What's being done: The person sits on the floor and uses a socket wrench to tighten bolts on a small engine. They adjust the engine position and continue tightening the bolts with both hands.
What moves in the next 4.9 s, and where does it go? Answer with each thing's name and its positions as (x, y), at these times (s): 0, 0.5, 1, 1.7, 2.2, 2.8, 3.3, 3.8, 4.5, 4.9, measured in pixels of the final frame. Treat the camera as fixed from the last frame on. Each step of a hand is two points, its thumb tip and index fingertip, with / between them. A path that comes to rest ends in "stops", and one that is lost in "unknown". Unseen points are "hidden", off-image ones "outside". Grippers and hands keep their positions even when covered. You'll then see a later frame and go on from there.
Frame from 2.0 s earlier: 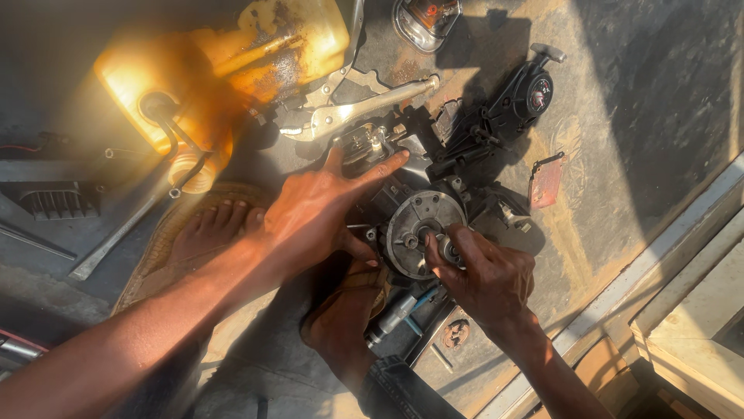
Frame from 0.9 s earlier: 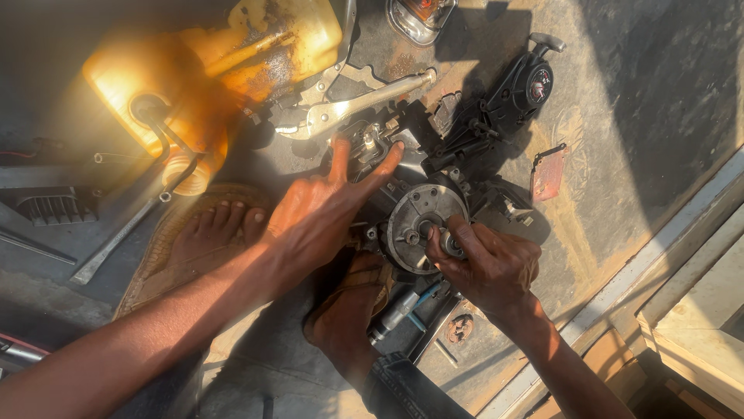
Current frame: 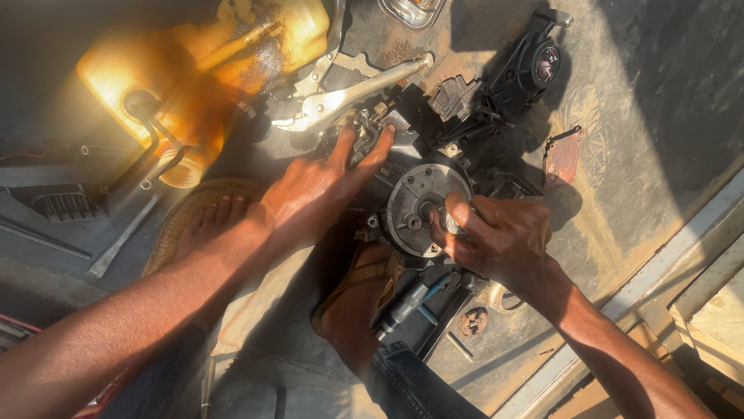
small engine with round flywheel: (412, 186) (411, 186) (418, 170) (371, 235) (375, 230) (379, 232) (382, 232) stops
chrome socket wrench: (456, 221) (457, 218) (459, 203) (396, 295) (407, 287) (417, 285) stops
teal-handled screwdriver: hidden hidden hidden hidden (285, 142) (306, 176) (280, 160) (278, 198) hidden hidden
left hand: (332, 187)/(389, 130) (333, 191)/(390, 130) (321, 162)/(382, 119) (335, 177)/(424, 181) (302, 216)/(307, 202) (315, 197)/(326, 156) (289, 177)/(288, 154) (287, 191)/(284, 177) (355, 138)/(341, 131) (383, 121)/(367, 117)
right hand: (439, 225)/(450, 207) (439, 227)/(450, 203) (444, 209)/(456, 199) (380, 299)/(392, 276) (390, 292)/(401, 274) (401, 289)/(411, 272) (403, 287)/(411, 267) (405, 285)/(416, 267) (401, 287)/(414, 266) (399, 294)/(407, 270)

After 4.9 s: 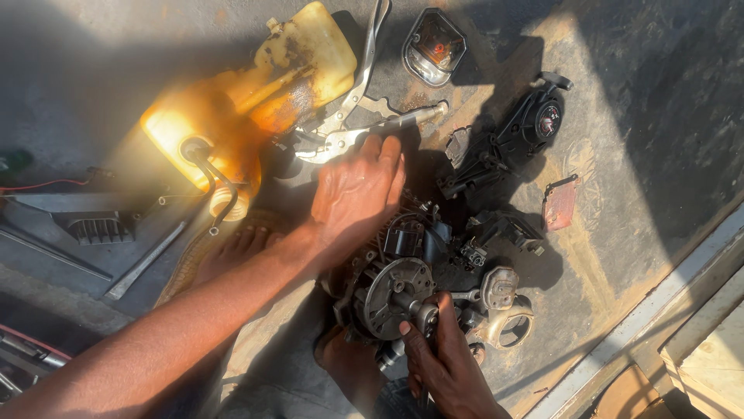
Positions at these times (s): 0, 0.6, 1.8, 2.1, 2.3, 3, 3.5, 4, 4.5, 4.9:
small engine with round flywheel: (395, 268) (404, 270) (404, 259) (407, 273) (413, 275) (417, 281) (426, 274) (430, 275) (431, 277) (429, 271)
chrome socket wrench: (427, 318) (436, 321) (432, 316) (450, 325) (456, 329) (466, 334) (475, 329) (475, 327) (478, 323) (477, 321)
teal-handled screwdriver: hidden (386, 180) (380, 166) (406, 189) (406, 191) hidden hidden hidden hidden hidden
left hand: (400, 165)/(386, 160) (397, 206)/(377, 161) (400, 206)/(366, 145) (440, 211)/(395, 155) (448, 214)/(397, 159) (446, 219)/(381, 159) (443, 211)/(375, 162) (452, 208)/(377, 161) (446, 203)/(375, 173) (443, 204)/(369, 170)
right hand: (406, 328)/(414, 304) (412, 318)/(420, 311) (400, 287)/(430, 267) (425, 277)/(439, 285) (433, 277)/(453, 278) (442, 274)/(446, 290) (434, 274)/(437, 266) (436, 274)/(443, 274) (430, 282)/(439, 275) (433, 281)/(443, 268)

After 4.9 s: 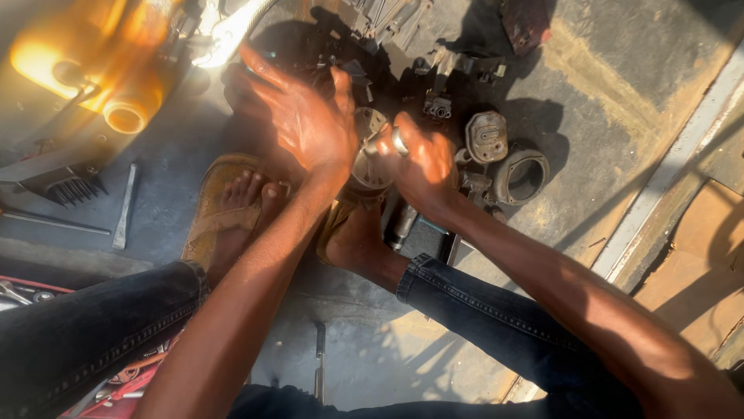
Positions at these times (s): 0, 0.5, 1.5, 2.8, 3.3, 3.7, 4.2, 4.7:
chrome socket wrench: (399, 141) (396, 145) (395, 168) (383, 172) stops
cylindrical steel impact driver: (403, 225) (403, 225) (403, 225) (431, 250) (389, 213) (378, 244) (385, 268) (385, 239)
left hand: (343, 47)/(215, 22) (345, 52)/(205, 23) (336, 55)/(212, 7) (337, 51)/(232, 14) (329, 44)/(204, 2) (333, 48)/(217, 1) (332, 49)/(219, 4) (331, 48)/(211, 2)
right hand: (376, 138)/(387, 124) (361, 125)/(383, 115) (385, 180)/(398, 146) (401, 231)/(432, 213) (371, 192)/(403, 181) (360, 220)/(383, 201) (366, 232)/(384, 228) (364, 227)/(389, 204)

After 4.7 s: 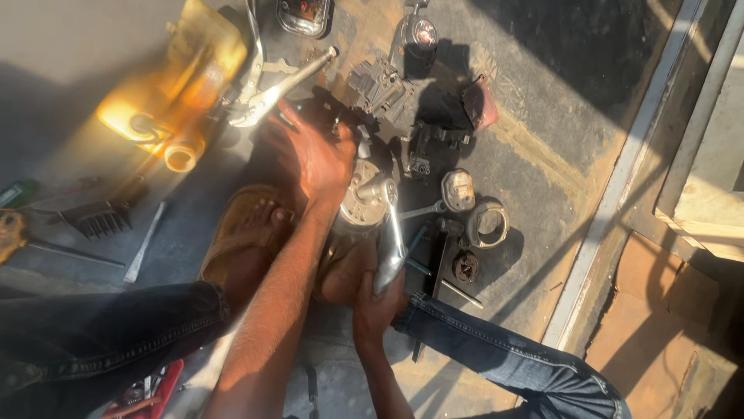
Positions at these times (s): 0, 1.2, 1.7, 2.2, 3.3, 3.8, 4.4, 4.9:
cylindrical steel impact driver: (388, 268) (358, 291) (381, 267) (395, 260) (394, 242) (342, 335) (396, 267) hidden
left hand: (349, 119)/(266, 84) (346, 117)/(266, 84) (349, 119)/(268, 85) (349, 121)/(276, 89) (355, 107)/(277, 69) (346, 112)/(271, 75) (346, 112)/(274, 78) (347, 115)/(282, 83)
right hand: (369, 260)/(389, 241) (340, 282)/(357, 271) (357, 261)/(378, 240) (372, 260)/(379, 252) (369, 254)/(371, 261) (333, 305)/(342, 308) (385, 229)/(387, 229) (421, 200)/(421, 190)

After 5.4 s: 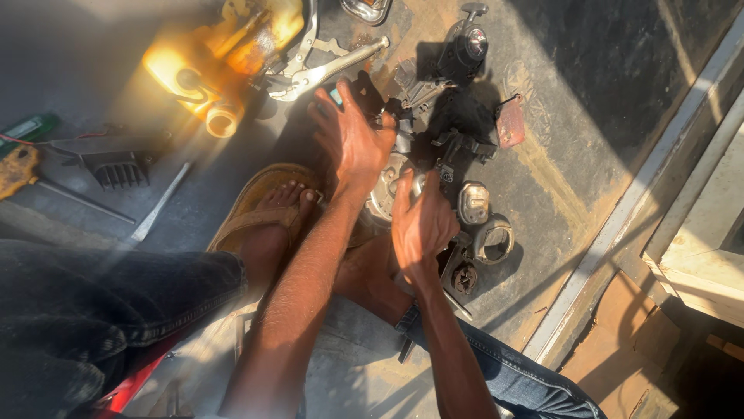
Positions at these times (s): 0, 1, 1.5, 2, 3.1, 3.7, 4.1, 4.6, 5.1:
chrome socket wrench: (418, 186) (432, 186) (433, 187) (434, 185) (430, 183) (430, 181) (429, 180) (432, 177) (438, 173)
teal-handled screwdriver: (336, 98) (333, 114) (335, 115) (331, 117) (344, 100) (346, 100) (342, 103) (345, 100) (317, 119)
left hand: (391, 112)/(336, 69) (389, 109)/(330, 88) (389, 110)/(329, 86) (386, 110)/(322, 85) (398, 103)/(339, 60) (378, 70)/(343, 51) (357, 93)/(336, 90) (352, 118)/(331, 90) (327, 113)/(314, 115)
right hand: (402, 166)/(423, 173) (407, 155)/(428, 153) (411, 168)/(427, 167) (416, 175)/(431, 188) (406, 160)/(429, 150) (406, 151)/(434, 141) (406, 152)/(425, 157) (411, 155)/(432, 152) (416, 155)/(429, 167)

